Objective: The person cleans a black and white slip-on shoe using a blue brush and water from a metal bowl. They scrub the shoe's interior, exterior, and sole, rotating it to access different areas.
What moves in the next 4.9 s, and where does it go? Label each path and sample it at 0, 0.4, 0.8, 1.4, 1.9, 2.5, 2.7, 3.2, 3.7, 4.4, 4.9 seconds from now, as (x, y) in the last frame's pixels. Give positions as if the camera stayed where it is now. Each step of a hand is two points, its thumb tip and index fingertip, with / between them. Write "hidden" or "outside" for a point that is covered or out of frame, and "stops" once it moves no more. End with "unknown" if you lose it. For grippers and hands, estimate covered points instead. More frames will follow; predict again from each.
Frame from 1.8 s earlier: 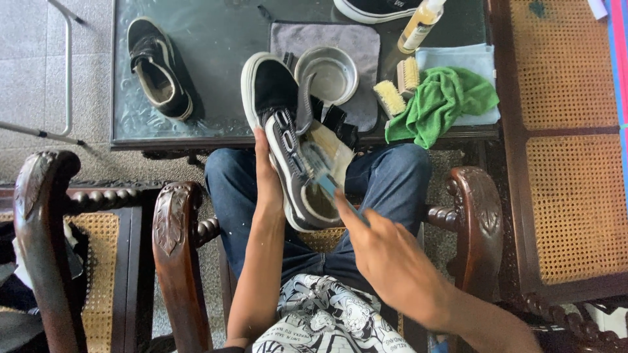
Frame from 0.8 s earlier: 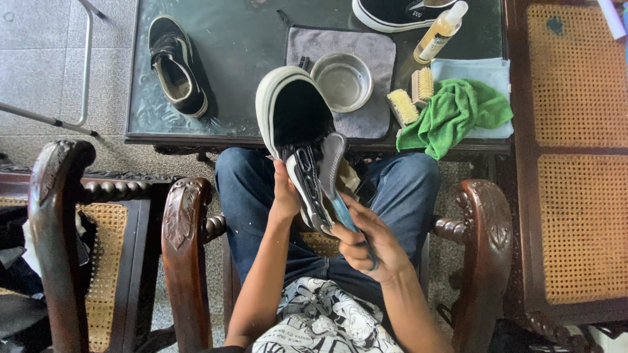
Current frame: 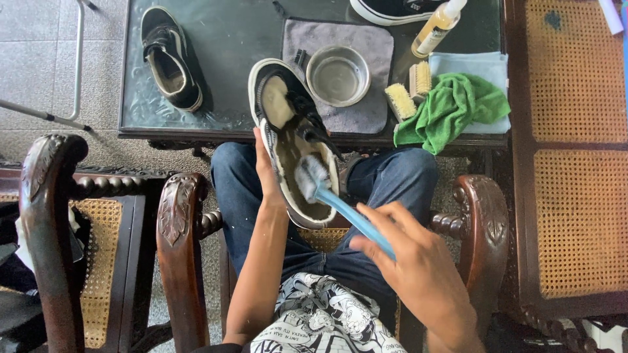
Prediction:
blue long-handled scrub brush: (341, 208) (342, 175) (344, 148) (338, 182) (338, 186) (355, 182) (348, 180) (310, 177) (330, 182) (337, 176) (336, 167)
left hand: (258, 130)/(299, 114) (279, 132)/(315, 120) (284, 122)/(326, 134) (280, 144)/(309, 146) (282, 145)/(311, 149) (296, 143)/(325, 145) (291, 140)/(327, 136) (269, 136)/(305, 136) (277, 142)/(317, 143) (284, 147)/(319, 138) (288, 144)/(323, 141)
right hand: (352, 247)/(357, 205) (365, 211)/(345, 180) (342, 180)/(333, 135) (336, 212)/(330, 175) (341, 219)/(336, 177) (356, 197)/(345, 168) (353, 210)/(336, 178) (318, 209)/(318, 219) (337, 207)/(329, 172) (351, 219)/(346, 183) (349, 211)/(343, 173)

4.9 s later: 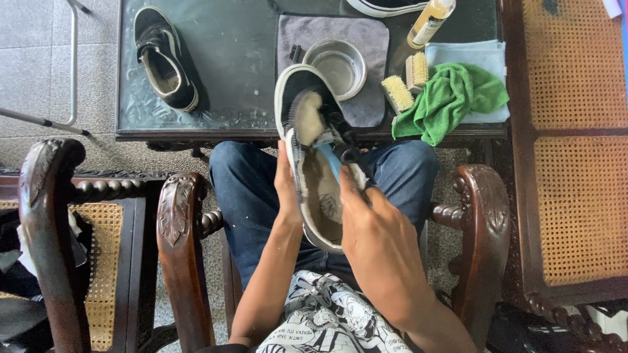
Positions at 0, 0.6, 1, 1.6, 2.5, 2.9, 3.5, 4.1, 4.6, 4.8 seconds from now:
blue long-handled scrub brush: (334, 163) (338, 177) (335, 174) (327, 205) (322, 191) (337, 212) (316, 226) (329, 224) (328, 209) (341, 184)
left hand: (285, 142)/(319, 138) (274, 138)/(309, 125) (267, 143)/(301, 123) (252, 122)/(277, 101) (226, 116)/(261, 89) (227, 122)/(246, 94) (254, 135)/(270, 110) (265, 141)/(280, 120) (263, 136)/(293, 125) (288, 150)/(299, 151)
right hand: (348, 206)/(340, 169) (355, 215)/(348, 174) (348, 209)/(338, 172) (357, 260)/(335, 216) (345, 237)/(336, 198) (383, 252)/(361, 220) (360, 270)/(339, 241) (353, 257)/(340, 228) (349, 229)/(339, 207) (350, 198)/(341, 176)

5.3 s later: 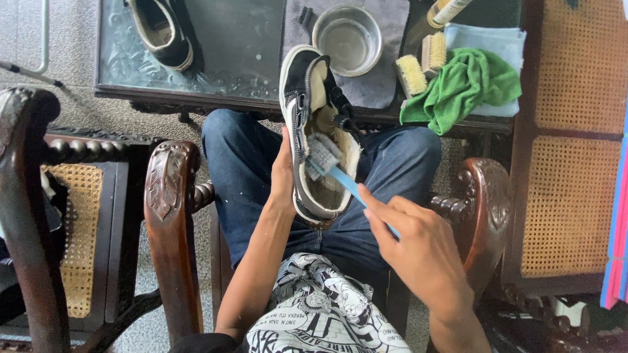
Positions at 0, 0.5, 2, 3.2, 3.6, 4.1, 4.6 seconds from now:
blue long-handled scrub brush: (347, 183) (356, 204) (362, 141) (367, 123) (359, 124) (360, 110) (358, 156)
left hand: (288, 129)/(326, 121) (280, 131)/(300, 119) (309, 106)/(302, 62) (312, 101)/(318, 67) (310, 115)/(325, 89) (310, 114)/(335, 105) (302, 117)/(317, 103)
right hand: (368, 215)/(358, 186) (386, 264)/(366, 215) (384, 160)/(371, 141) (378, 162)/(373, 119) (364, 150)/(359, 119) (374, 143)/(369, 116) (381, 182)/(367, 150)

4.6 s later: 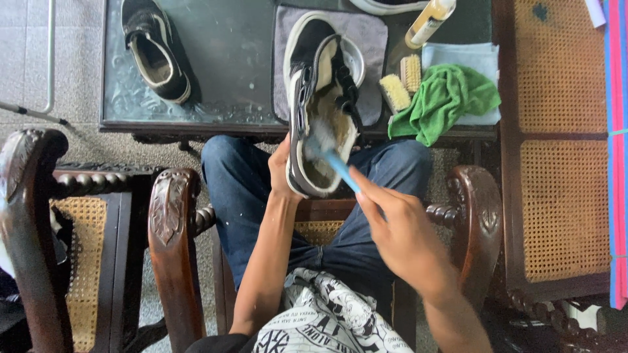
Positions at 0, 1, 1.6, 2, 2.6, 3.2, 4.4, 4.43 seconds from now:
blue long-handled scrub brush: (341, 171) (337, 187) (343, 174) (350, 168) (355, 198) (332, 186) (346, 192) (345, 196)
left hand: (292, 138)/(305, 124) (282, 131)/(264, 100) (294, 143)/(279, 106) (299, 149)/(299, 123) (301, 158)/(281, 112) (281, 146)/(276, 108) (301, 158)/(292, 124) (303, 161)/(297, 125)
right hand: (363, 193)/(349, 164) (359, 208)/(338, 187) (344, 180)/(324, 169) (365, 173)/(351, 149) (368, 202)/(346, 191) (341, 206)/(333, 179) (346, 204)/(341, 179) (350, 203)/(348, 185)

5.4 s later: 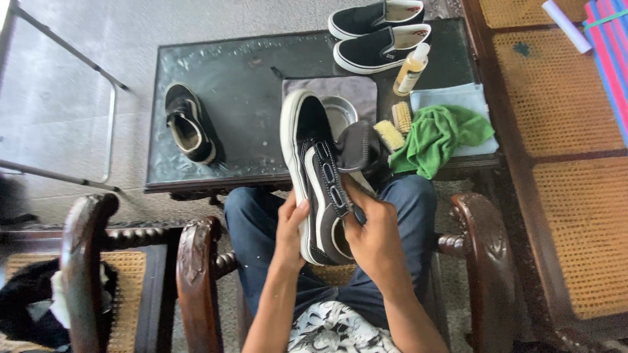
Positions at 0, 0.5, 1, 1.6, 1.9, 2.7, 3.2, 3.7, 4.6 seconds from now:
blue long-handled scrub brush: (351, 205) (327, 207) (350, 210) (349, 193) (331, 225) (330, 234) (335, 223) (348, 212) (340, 237)
left hand: (305, 203)/(310, 178) (277, 173)/(283, 157) (303, 192)/(307, 165) (282, 187)/(284, 163) (257, 175)/(262, 151) (268, 185)/(268, 155) (278, 193)/(287, 170) (301, 190)/(312, 172) (280, 202)/(292, 176)
right hand: (345, 200)/(332, 173) (327, 219)/(318, 192) (341, 212)/(324, 185) (350, 209)/(350, 208) (347, 261)/(330, 250) (358, 246)/(329, 225) (344, 237)/(329, 216) (353, 236)/(351, 210) (356, 259)/(349, 238)

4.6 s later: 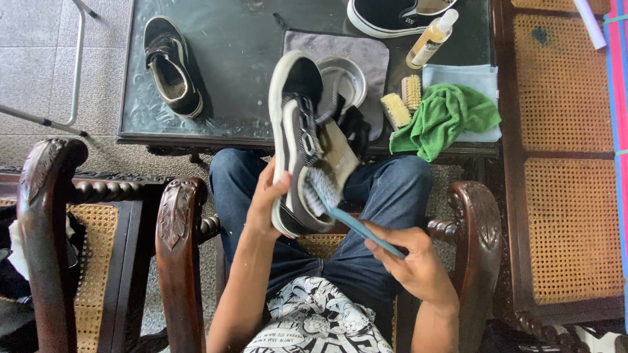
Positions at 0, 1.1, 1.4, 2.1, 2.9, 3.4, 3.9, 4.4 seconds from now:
blue long-handled scrub brush: (350, 222) (417, 213) (372, 184) (433, 157) (350, 206) (339, 182) (366, 190) (367, 190)
left hand: (291, 178)/(303, 148) (285, 159)/(286, 131) (305, 167)/(288, 130) (265, 154)/(283, 139) (314, 164)/(283, 116) (309, 169)/(299, 133) (335, 189)/(326, 146) (331, 189)/(331, 163)
right hand: (366, 247)/(359, 222) (447, 243)/(432, 240) (392, 217)/(386, 195) (438, 190)/(417, 172) (361, 219)/(340, 203) (349, 191)/(336, 186) (356, 173)/(348, 174) (351, 173)/(346, 165)

